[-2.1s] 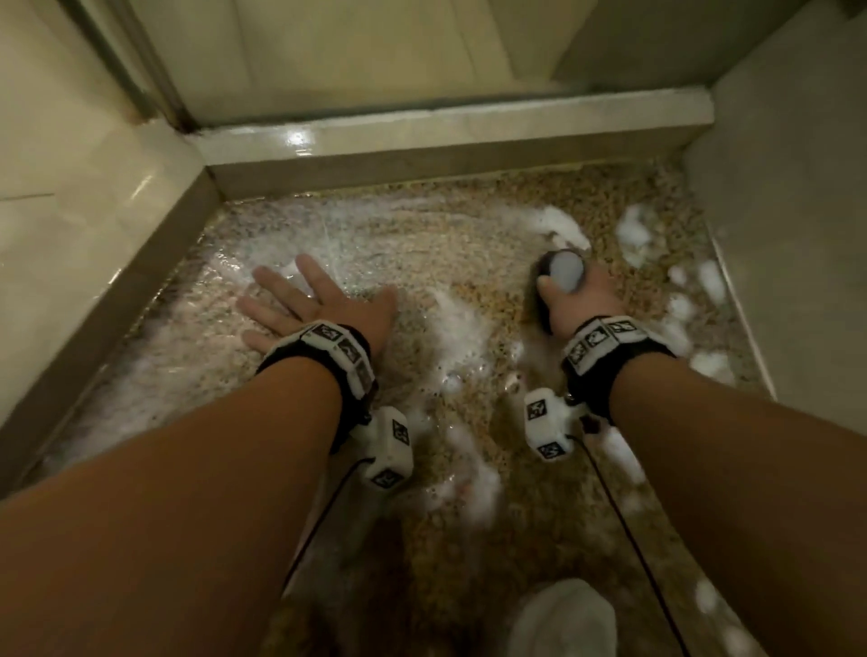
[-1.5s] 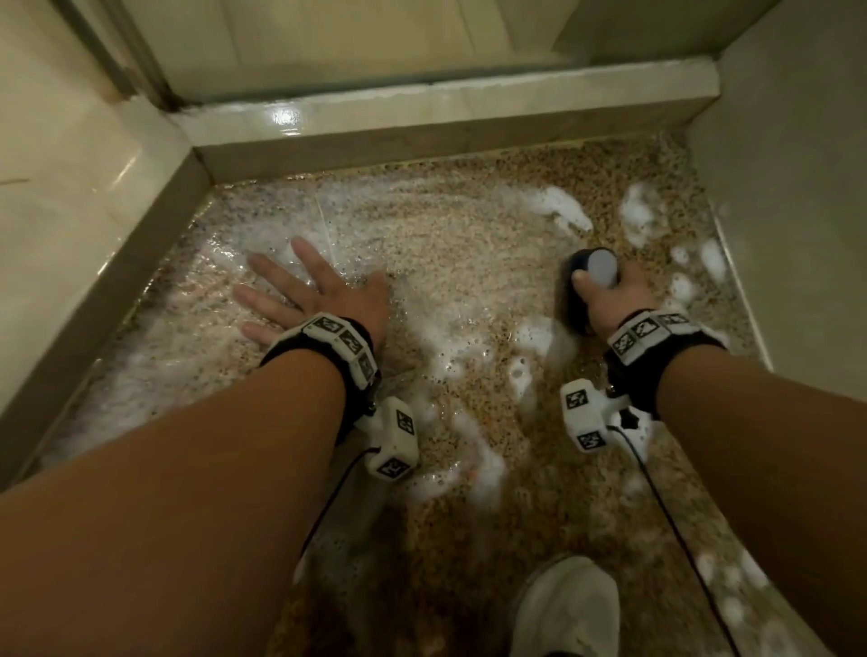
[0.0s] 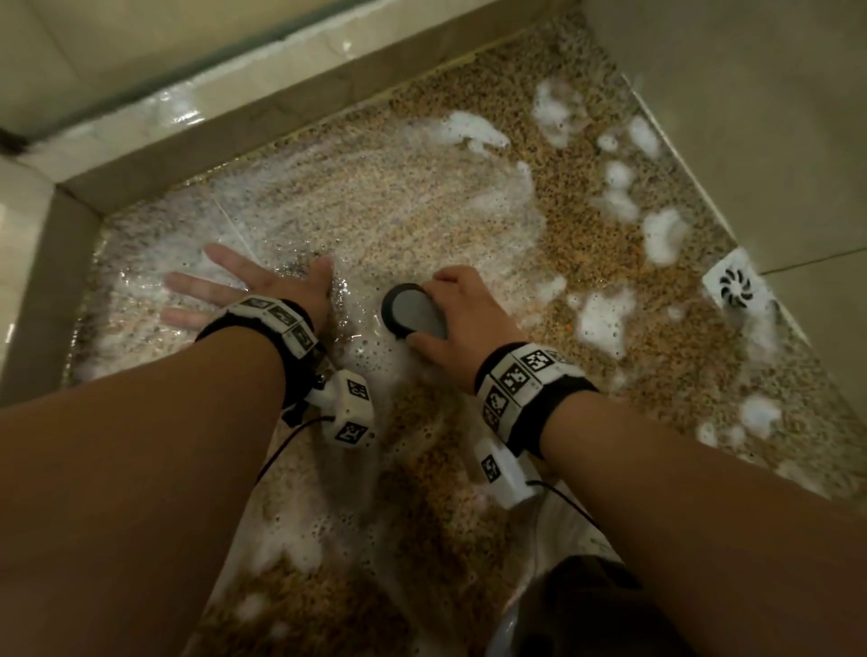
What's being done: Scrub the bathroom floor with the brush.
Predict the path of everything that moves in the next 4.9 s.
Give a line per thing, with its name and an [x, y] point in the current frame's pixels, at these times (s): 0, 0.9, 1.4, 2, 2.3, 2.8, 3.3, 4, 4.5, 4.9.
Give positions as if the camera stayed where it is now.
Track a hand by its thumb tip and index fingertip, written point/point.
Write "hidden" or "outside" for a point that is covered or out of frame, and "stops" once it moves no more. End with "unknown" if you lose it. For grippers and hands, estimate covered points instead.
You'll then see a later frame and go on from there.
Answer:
black and gray scrub brush: [417, 316] [521, 245] [491, 275] [460, 327] [436, 346] [489, 333] [555, 328] [513, 322] [535, 284] [465, 291]
right hand: [409, 333]/[423, 289] [504, 250]/[532, 237] [480, 284]/[495, 262] [454, 342]/[465, 302] [428, 364]/[439, 320] [475, 347]/[502, 316] [538, 335]/[569, 317] [497, 330]/[520, 313] [519, 286]/[558, 271] [454, 301]/[472, 284]

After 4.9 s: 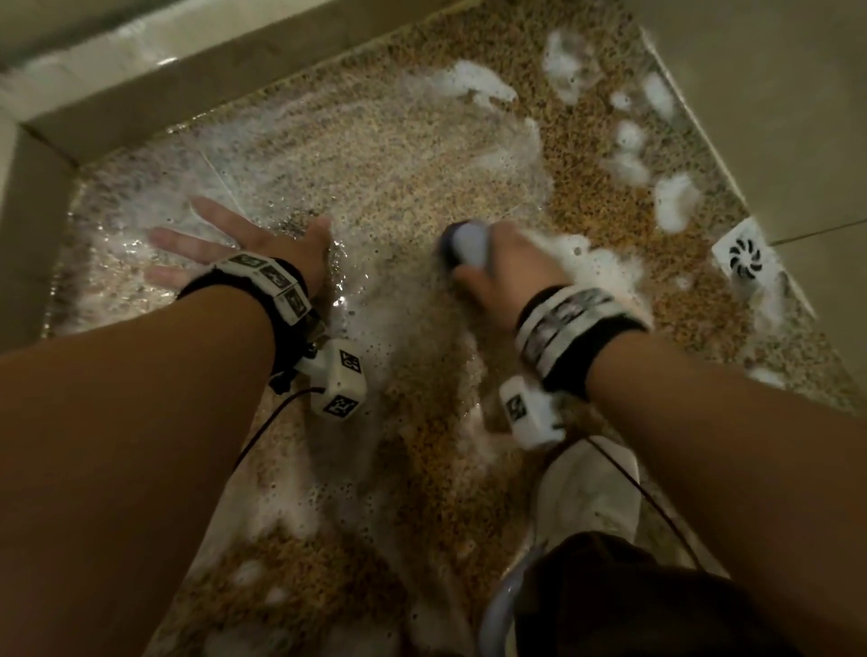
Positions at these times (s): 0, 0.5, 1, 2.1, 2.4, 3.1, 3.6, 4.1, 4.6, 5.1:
black and gray scrub brush: [469, 253] [419, 272] [396, 268] [473, 84] [410, 93] outside [490, 42] [545, 6] [466, 17] [370, 57]
left hand: [330, 208]/[197, 206] [333, 211]/[200, 204] [332, 209]/[198, 201] [292, 170]/[155, 188] [263, 194]/[131, 201] [390, 132]/[268, 139] [412, 125]/[251, 103] [408, 113]/[246, 103] [415, 117]/[252, 101] [403, 115]/[248, 101]
right hand: [457, 263]/[475, 246] [411, 290]/[430, 256] [391, 283]/[405, 247] [460, 93]/[482, 74] [404, 98]/[426, 67] outside [475, 36]/[511, 29] [510, 2]/[546, 33] [449, 15]/[469, 6] [365, 70]/[378, 44]

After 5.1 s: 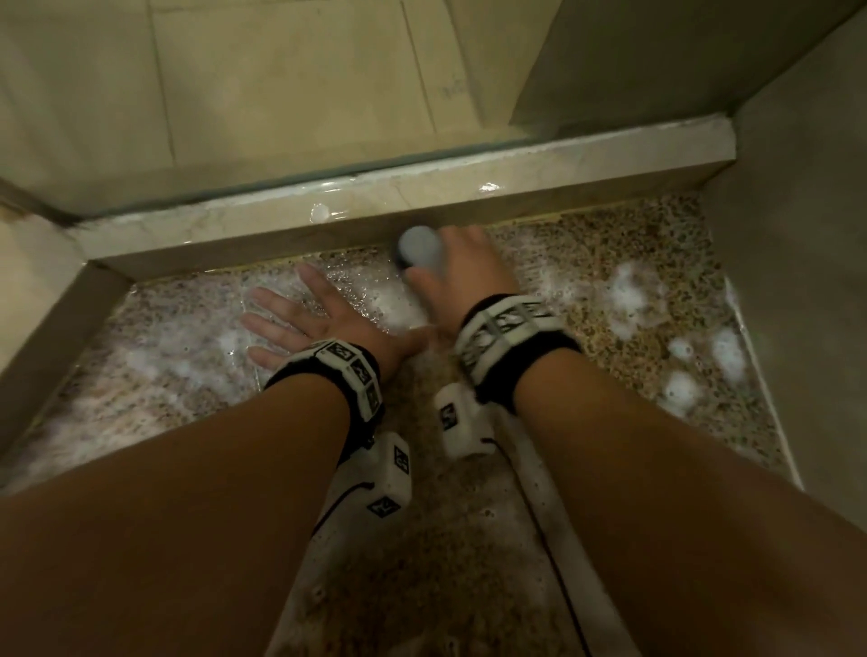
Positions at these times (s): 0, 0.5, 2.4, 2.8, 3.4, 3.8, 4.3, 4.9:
black and gray scrub brush: [421, 257] [451, 264] hidden [632, 219] [606, 264] [657, 296] [672, 346] [581, 289]
left hand: [435, 314]/[296, 267] [446, 324]/[298, 266] [445, 325]/[301, 267] [444, 319]/[299, 265] [444, 325]/[300, 266] stops
right hand: [410, 272]/[436, 244] [441, 274]/[470, 247] unknown

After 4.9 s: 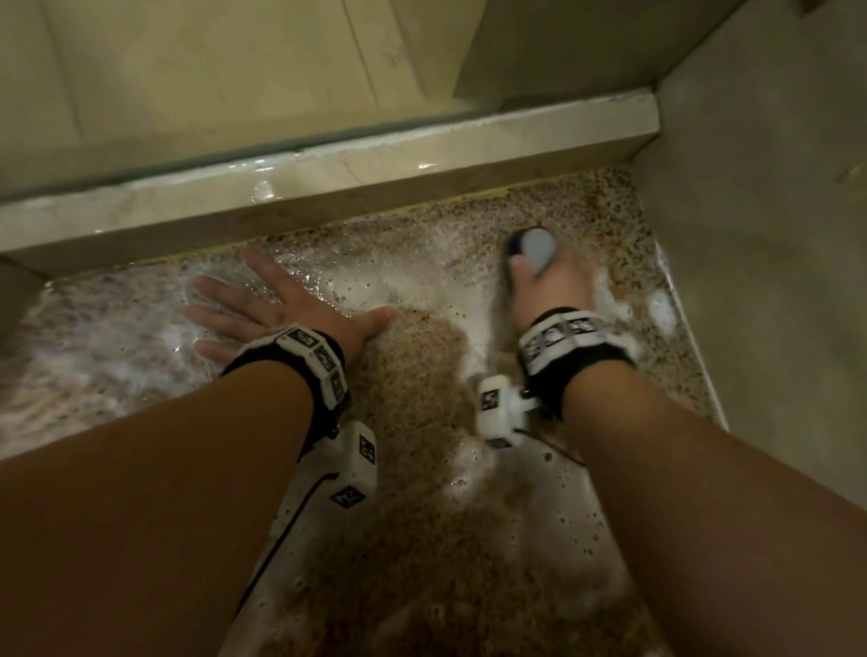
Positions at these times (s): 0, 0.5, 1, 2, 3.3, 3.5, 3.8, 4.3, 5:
black and gray scrub brush: [532, 260] [415, 226] [337, 255] [611, 332] [628, 379] [503, 386] [655, 415] [672, 443] [609, 379]
left hand: [403, 308]/[247, 252] [399, 306]/[246, 256] [369, 284]/[239, 251] [404, 309]/[251, 254] [470, 323]/[370, 237] stops
right hand: [519, 256]/[549, 256] [399, 234]/[430, 212] [335, 267]/[355, 226] [596, 322]/[626, 335] [615, 373]/[640, 381] [493, 400]/[524, 367] [644, 406]/[665, 420] [666, 434]/[684, 445] [596, 378]/[622, 376]

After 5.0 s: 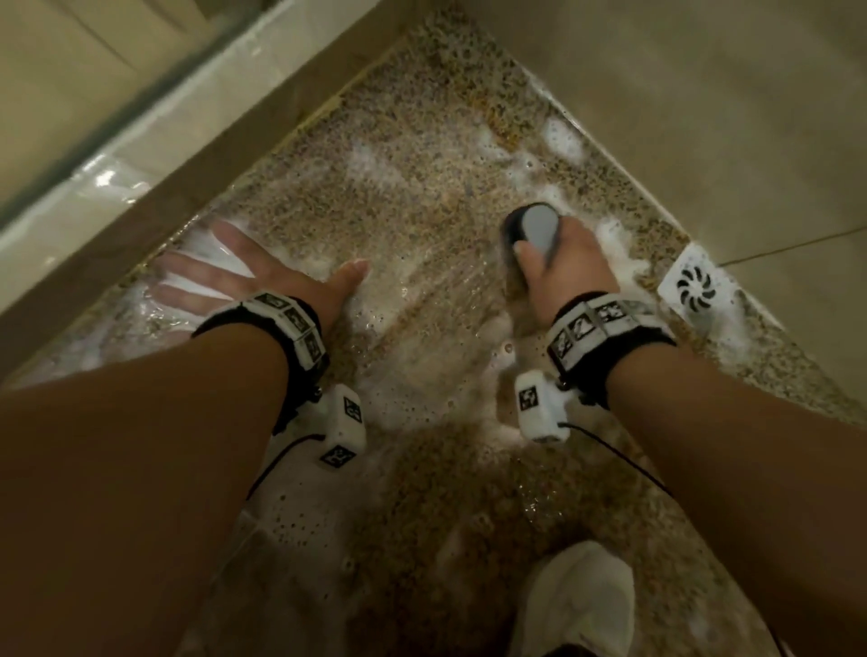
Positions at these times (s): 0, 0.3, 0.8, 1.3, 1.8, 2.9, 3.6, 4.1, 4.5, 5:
black and gray scrub brush: [535, 236] [451, 286] [439, 268] [547, 190] [638, 234] [621, 261] [530, 293] [399, 241] [426, 192] [600, 159]
right hand: [520, 242]/[548, 226] [453, 306]/[456, 256] [446, 287]/[442, 236] [533, 192]/[569, 184] [616, 233]/[655, 240] [608, 263]/[645, 266] [526, 302]/[550, 269] [396, 259]/[412, 212] [423, 204]/[451, 164] [582, 158]/[600, 171]

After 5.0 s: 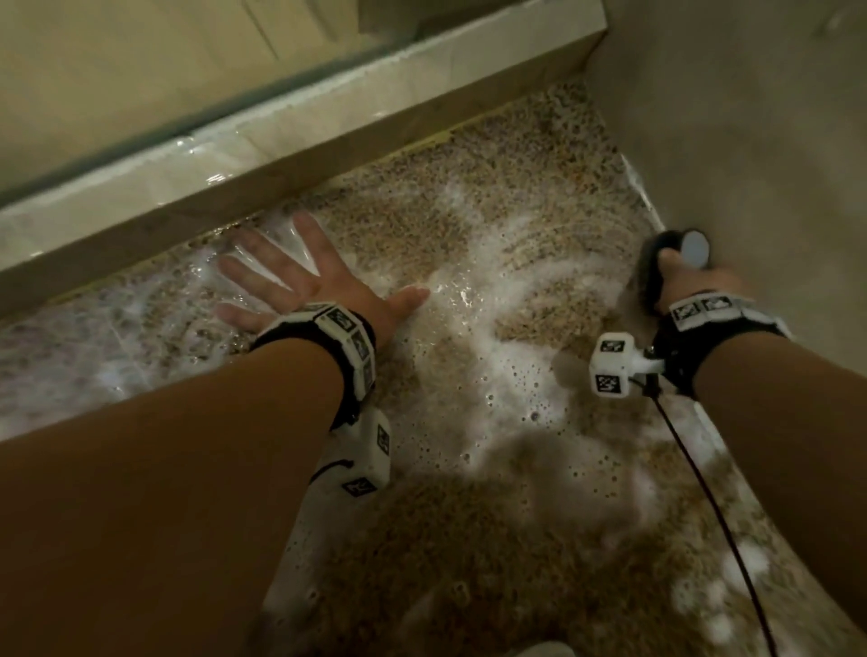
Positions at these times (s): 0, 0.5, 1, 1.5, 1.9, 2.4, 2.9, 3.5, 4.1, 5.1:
black and gray scrub brush: [676, 263] [494, 257] [508, 244] [422, 233] [508, 182] [633, 185] [668, 246] [575, 99] [461, 149] [597, 109]
right hand: [659, 257]/[671, 273] [485, 271]/[512, 240] [504, 255]/[531, 229] [412, 253]/[431, 206] [487, 190]/[516, 163] [617, 165]/[643, 182] [651, 222]/[663, 251] [548, 89]/[575, 101] [437, 161]/[462, 135] [574, 97]/[594, 132]

